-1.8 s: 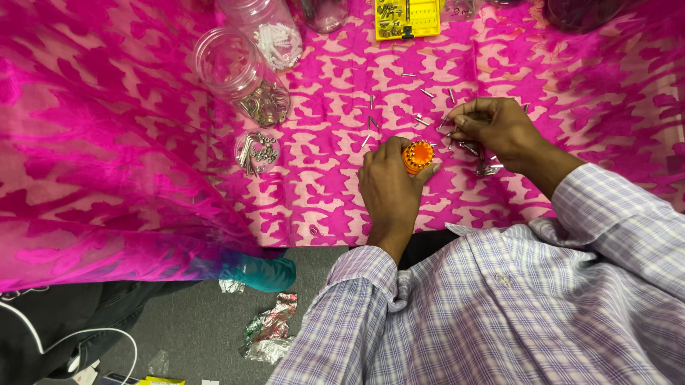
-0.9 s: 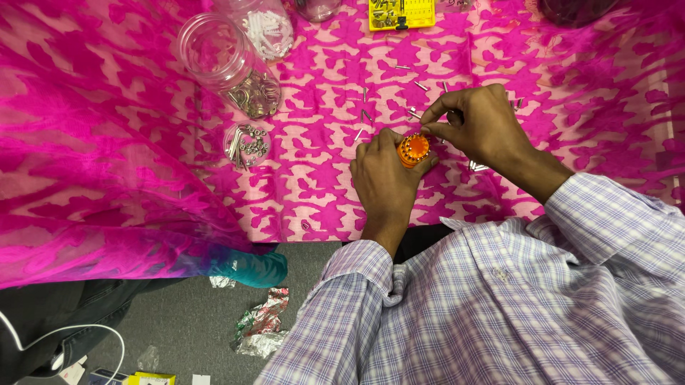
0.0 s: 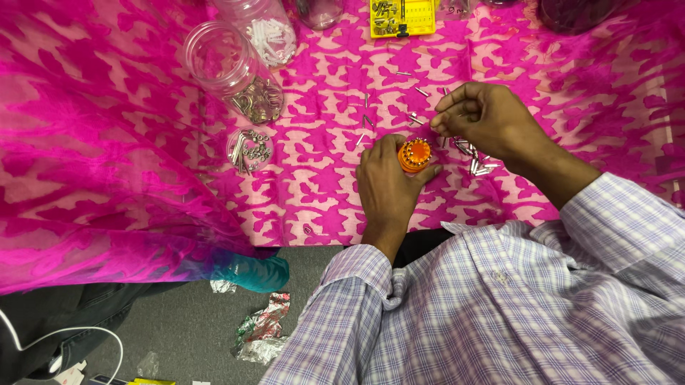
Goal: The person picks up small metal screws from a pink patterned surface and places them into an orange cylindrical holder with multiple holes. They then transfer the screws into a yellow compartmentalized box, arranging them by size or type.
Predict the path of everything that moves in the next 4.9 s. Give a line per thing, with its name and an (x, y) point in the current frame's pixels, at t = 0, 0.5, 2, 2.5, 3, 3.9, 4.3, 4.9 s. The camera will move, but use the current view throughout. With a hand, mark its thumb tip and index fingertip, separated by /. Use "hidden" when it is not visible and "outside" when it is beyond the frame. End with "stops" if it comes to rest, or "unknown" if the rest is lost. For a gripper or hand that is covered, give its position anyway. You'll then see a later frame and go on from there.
small metal bit: hidden hidden hidden (508, 124) (459, 123) (428, 144) (426, 143) (421, 144)
left hand: (437, 169)/(400, 144) (435, 162)/(407, 138) (439, 165)/(406, 144) (431, 170)/(410, 132) (438, 174)/(411, 139) (439, 170)/(413, 145) stops
right hand: (441, 124)/(439, 111) (444, 127)/(447, 110) (442, 138)/(455, 111) (505, 128)/(523, 119) (468, 128)/(467, 118) (434, 140)/(445, 123) (434, 140)/(452, 129) (430, 144)/(444, 133)

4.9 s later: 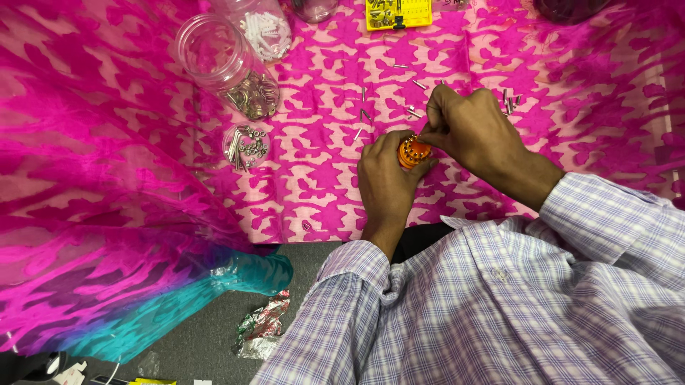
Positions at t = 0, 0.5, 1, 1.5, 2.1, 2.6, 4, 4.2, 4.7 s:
left hand: (434, 163)/(407, 139) (434, 164)/(407, 139) (433, 163)/(406, 139) (432, 162)/(405, 138) (431, 165)/(407, 134) (432, 166)/(411, 135) (437, 183)/(401, 149) (406, 191)/(373, 140) (362, 119)/(363, 98)
right hand: (425, 137)/(438, 125) (435, 124)/(447, 118) (426, 127)/(446, 121) (420, 136)/(439, 125) (469, 146)/(481, 128) (468, 145)/(474, 142) (433, 148)/(433, 137) (435, 145)/(436, 137) (442, 143)/(442, 138)

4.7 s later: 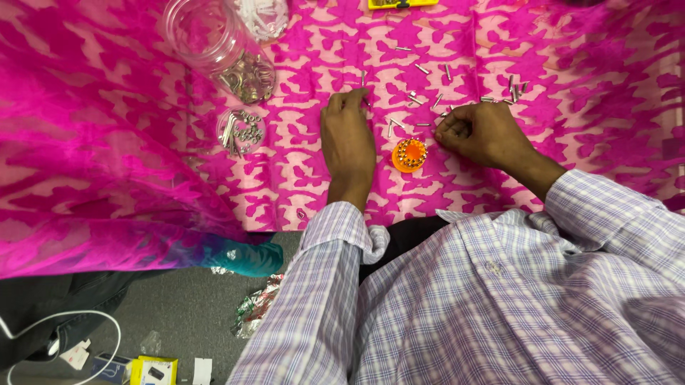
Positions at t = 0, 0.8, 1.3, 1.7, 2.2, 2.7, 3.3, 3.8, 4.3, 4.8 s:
small dark metal bit: (366, 102) (426, 100) (429, 140) (421, 139) (408, 145) hidden hidden hidden hidden hidden
left hand: (361, 113)/(362, 91) (423, 105)/(416, 101) (360, 93)/(365, 79) (361, 97)/(353, 85) (357, 99)/(349, 91) (415, 105)/(408, 98) (392, 106)/(391, 108) (392, 118)/(388, 116) (395, 117)/(389, 118) (388, 130)/(389, 128)
right hand: (443, 137)/(443, 131) (438, 109)/(431, 99) (447, 133)/(444, 129) (429, 135)/(429, 129) (414, 149)/(418, 139) (424, 128)/(430, 106) (424, 135)/(420, 126) (423, 144)/(421, 135) (438, 126)/(436, 101) (419, 89)/(416, 71)

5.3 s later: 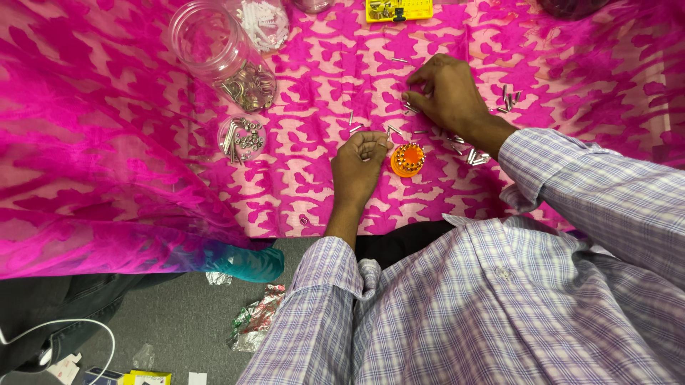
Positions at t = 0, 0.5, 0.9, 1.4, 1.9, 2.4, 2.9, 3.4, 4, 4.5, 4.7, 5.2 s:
orange cylindrical bit holder: (407, 160) (407, 160) (407, 160) (407, 160) (407, 160) (407, 160) (407, 160) (407, 160) (407, 160) (403, 153) (408, 150) (409, 145)
small silver metal bit: (412, 86) (429, 112) hidden hidden hidden hidden hidden hidden hidden hidden hidden hidden
left hand: (384, 141)/(383, 138) (383, 141)/(383, 137) (384, 137)/(384, 135) (390, 141)/(390, 127) (388, 147)/(393, 130) (389, 146)/(392, 130) (387, 146)/(392, 132) (387, 148)/(392, 133) (387, 147)/(393, 133) (414, 175)/(402, 136) (425, 168)/(400, 140) (429, 163)/(403, 128)
right hand: (409, 98)/(412, 84) (434, 107)/(432, 105) (446, 132)/(447, 121) (418, 140)/(418, 131) (422, 131)/(427, 126) (442, 131)/(445, 113) (437, 142)/(452, 126) (440, 142)/(457, 135) (420, 153)/(443, 140) (475, 123)/(479, 110) (466, 122)/(464, 107) (476, 118)/(484, 117)

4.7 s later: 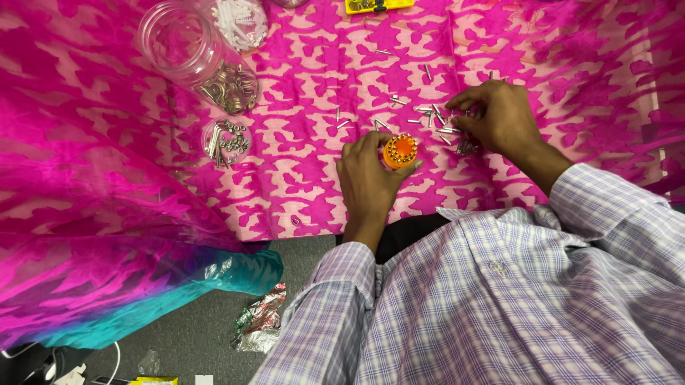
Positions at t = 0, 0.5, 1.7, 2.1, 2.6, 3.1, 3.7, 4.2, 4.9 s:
left hand: (416, 168)/(389, 142) (420, 164)/(392, 129) (420, 159)/(399, 127) stops
right hand: (456, 118)/(453, 102) (467, 112)/(474, 110) (467, 105)/(463, 101) (448, 152)/(449, 137) (439, 115)/(438, 98) (445, 118)/(453, 105) (432, 121)/(429, 102) (473, 102)/(473, 89) (491, 146)/(496, 139)

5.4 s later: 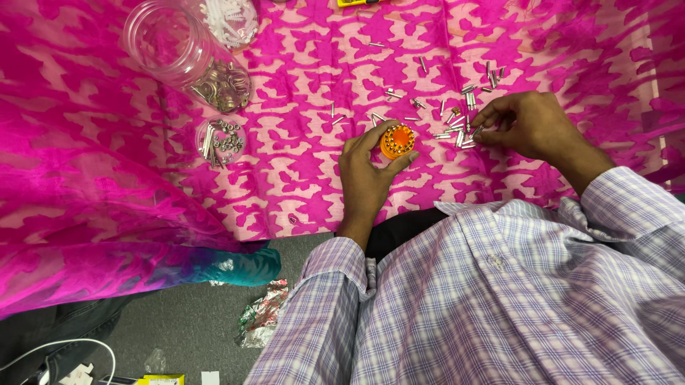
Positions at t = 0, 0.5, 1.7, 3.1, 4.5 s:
orange cylindrical bit holder: (397, 141) (397, 142) (398, 145) (395, 146) (429, 54)
left hand: (417, 157)/(394, 124) (417, 157)/(391, 124) (424, 154)/(386, 139) (417, 153)/(387, 138) (424, 72)/(401, 50)
right hand: (482, 136)/(483, 121) (508, 82)/(494, 66) (425, 119)/(424, 110) (410, 135)/(414, 124) (433, 79)/(428, 58)

